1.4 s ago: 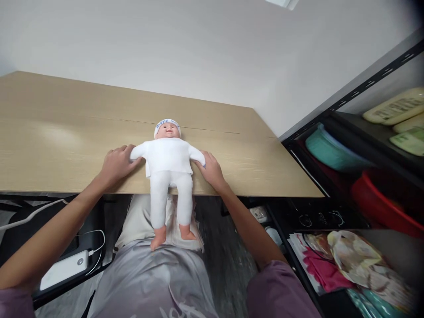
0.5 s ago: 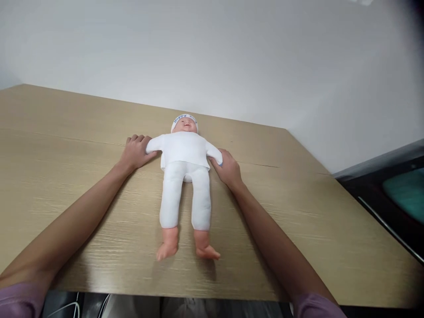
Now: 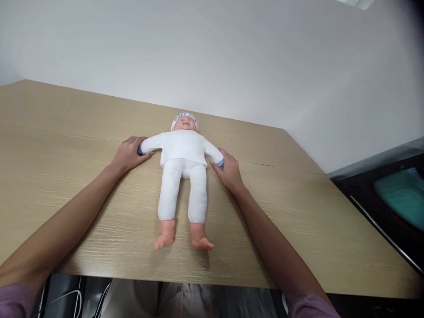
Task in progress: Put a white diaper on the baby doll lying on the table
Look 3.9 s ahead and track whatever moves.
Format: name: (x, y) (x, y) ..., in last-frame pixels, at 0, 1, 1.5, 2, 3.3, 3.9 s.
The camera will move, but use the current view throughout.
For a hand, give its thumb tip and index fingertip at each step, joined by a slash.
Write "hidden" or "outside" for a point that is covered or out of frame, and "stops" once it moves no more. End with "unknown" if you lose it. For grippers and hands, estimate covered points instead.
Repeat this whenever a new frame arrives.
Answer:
white diaper: outside outside outside outside (171, 292) (173, 282)
left hand: (154, 153)/(148, 139) (140, 203)/(135, 180) outside/(185, 302) outside (143, 237)/(154, 219) (192, 220)/(202, 220)
right hand: (212, 160)/(218, 149) (224, 226)/(229, 202) (205, 301)/(205, 285) unknown

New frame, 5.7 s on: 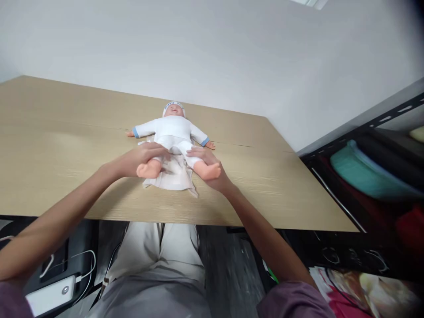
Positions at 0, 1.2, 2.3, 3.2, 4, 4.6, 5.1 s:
white diaper: (172, 170) (174, 164) (176, 154) (175, 161) (174, 158) (172, 157) (167, 155)
left hand: (163, 172)/(171, 162) (159, 170)/(160, 167) (162, 134)/(165, 137) (195, 161)/(194, 151) (193, 162)/(191, 143) (186, 138)/(184, 118) (145, 155)/(138, 155)

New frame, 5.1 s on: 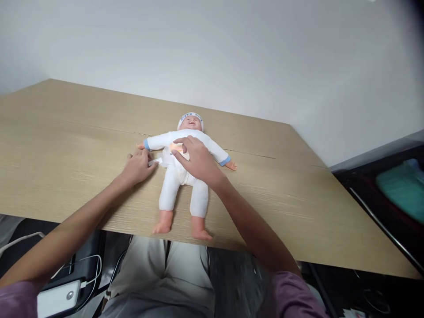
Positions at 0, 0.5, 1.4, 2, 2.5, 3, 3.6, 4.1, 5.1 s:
white diaper: (180, 163) (181, 162) (184, 166) (188, 164) (189, 163) (189, 157) stops
left hand: (157, 161)/(150, 161) (160, 147)/(154, 154) (179, 145)/(173, 147) (181, 192)/(179, 190) (185, 178)/(172, 179) (180, 172)/(175, 172) (180, 171)/(168, 159) (181, 168)/(177, 168) (181, 168)/(178, 165)
right hand: (174, 150)/(174, 145) (168, 156)/(171, 139) (181, 147)/(177, 133) (190, 198)/(189, 198) (189, 181)/(192, 181) (189, 177)/(188, 175) (193, 171)/(204, 168) (193, 173)/(196, 173) (193, 174)/(194, 176)

